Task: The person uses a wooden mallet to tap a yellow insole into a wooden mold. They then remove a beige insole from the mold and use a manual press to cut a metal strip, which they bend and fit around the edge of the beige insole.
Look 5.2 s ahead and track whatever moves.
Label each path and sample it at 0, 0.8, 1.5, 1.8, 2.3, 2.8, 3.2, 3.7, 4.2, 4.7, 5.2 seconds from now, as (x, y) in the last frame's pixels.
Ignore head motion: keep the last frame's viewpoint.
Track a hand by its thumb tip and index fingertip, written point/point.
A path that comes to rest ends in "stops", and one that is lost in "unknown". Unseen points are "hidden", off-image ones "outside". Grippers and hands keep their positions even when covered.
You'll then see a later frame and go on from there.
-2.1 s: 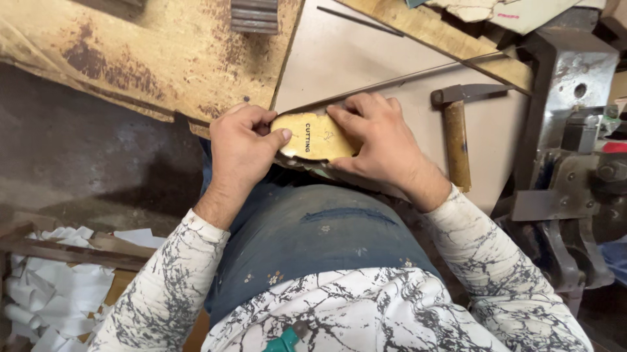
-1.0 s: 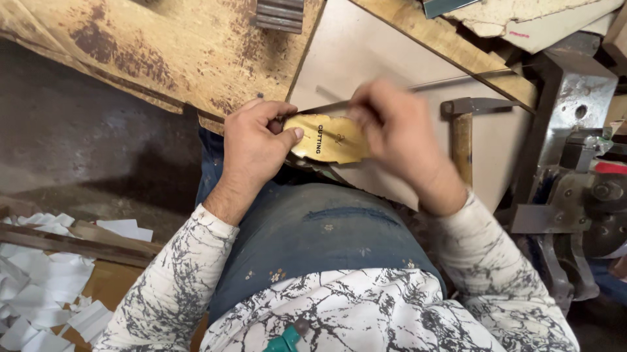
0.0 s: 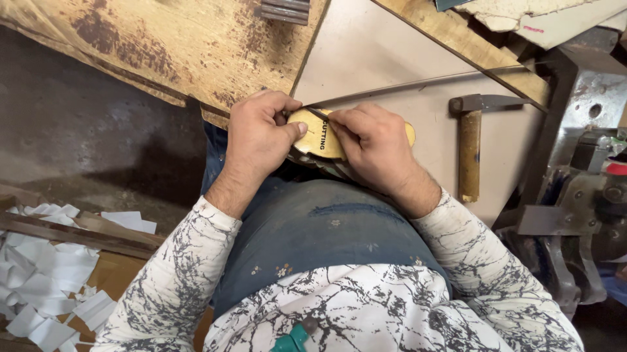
yellow insole template marked CUTTING: (340, 136) (364, 130) (364, 130) (364, 130) (364, 130) (364, 130) (364, 130) (364, 130) (364, 130) (364, 130) (342, 129)
blue steel strip with curved end: (404, 86) (531, 100) outside outside outside outside outside outside (296, 116) (299, 119) (301, 109)
thin metal scriber: (320, 116) (430, 124) (430, 124) (430, 124) (430, 124) (430, 124) (430, 124) (430, 124) (430, 124) (420, 108) (470, 82)
long steel lever of the manual cutting press: hidden hidden hidden outside outside outside (481, 216) (518, 243) hidden hidden hidden
left hand: (302, 127)/(296, 106) (309, 110)/(322, 104) outside outside outside outside outside outside (274, 130)/(286, 129) (291, 118)/(291, 93) (299, 116)/(304, 92)
right hand: (337, 124)/(332, 117) (417, 130)/(417, 112) outside outside outside outside/(538, 347) outside/(416, 332) outside (513, 108)/(543, 94) (413, 110)/(424, 100) (354, 169)/(382, 106)

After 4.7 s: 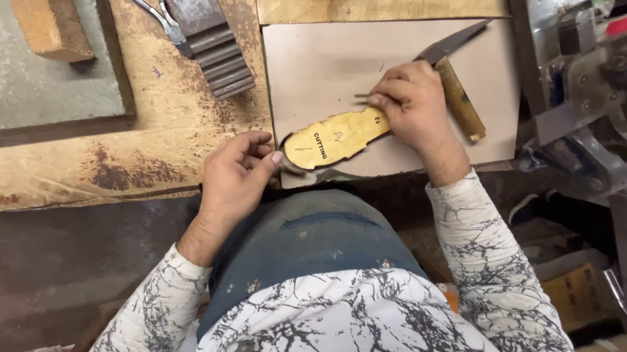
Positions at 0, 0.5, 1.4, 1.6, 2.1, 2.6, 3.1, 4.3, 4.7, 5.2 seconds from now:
yellow insole template marked CUTTING: (336, 138) (325, 143) (337, 159) (338, 160) (349, 162) (344, 150) (337, 144) (332, 155) (329, 166) (334, 157)
blue steel strip with curved end: (283, 154) (281, 147) (287, 135) (286, 135) (291, 149) (358, 157) (371, 153) (364, 170) (355, 183) (315, 147)
thin metal scriber: (377, 96) (398, 57) stops
wooden-handled hammer: (455, 88) (455, 88) (455, 88) (455, 88) (455, 88) (455, 88) (460, 75) (424, 186) (407, 176) (446, 84)
left hand: (277, 157)/(269, 139) (282, 153)/(278, 133) (284, 160)/(285, 130) (282, 159)/(280, 129) (291, 178)/(294, 129) (368, 194)/(367, 128) (369, 188)/(374, 125) (372, 192)/(368, 130) (358, 206)/(365, 151) (328, 199)/(326, 113)
right hand: (370, 102)/(373, 90) (344, 171)/(337, 115) (341, 189)/(360, 136) (342, 190)/(363, 138) (344, 199)/(371, 141) (338, 178)/(344, 115) (459, 104)/(498, 76) (459, 244)/(452, 207) (460, 260)/(445, 193) (437, 125)/(461, 86)

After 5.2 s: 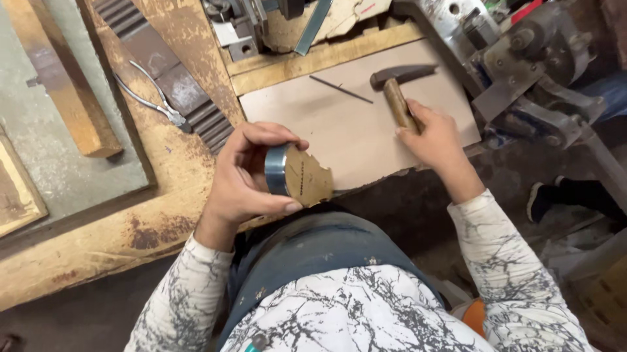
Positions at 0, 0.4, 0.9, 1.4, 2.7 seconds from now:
yellow insole template marked CUTTING: (306, 177) (323, 179) (325, 171) (328, 171) (362, 153)
blue steel strip with curved end: (276, 169) (274, 166) (281, 151) (283, 153) (328, 131)
wooden-handled hammer: (400, 98) (411, 104) stops
left hand: (296, 206)/(278, 143) (292, 206)/(279, 145) (281, 181)/(279, 144) (285, 179)/(284, 143) (325, 152)/(320, 134)
right hand: (394, 132)/(404, 96) (324, 216)/(328, 154) (346, 193)/(341, 141) (347, 200)/(342, 143) (369, 188)/(383, 136)

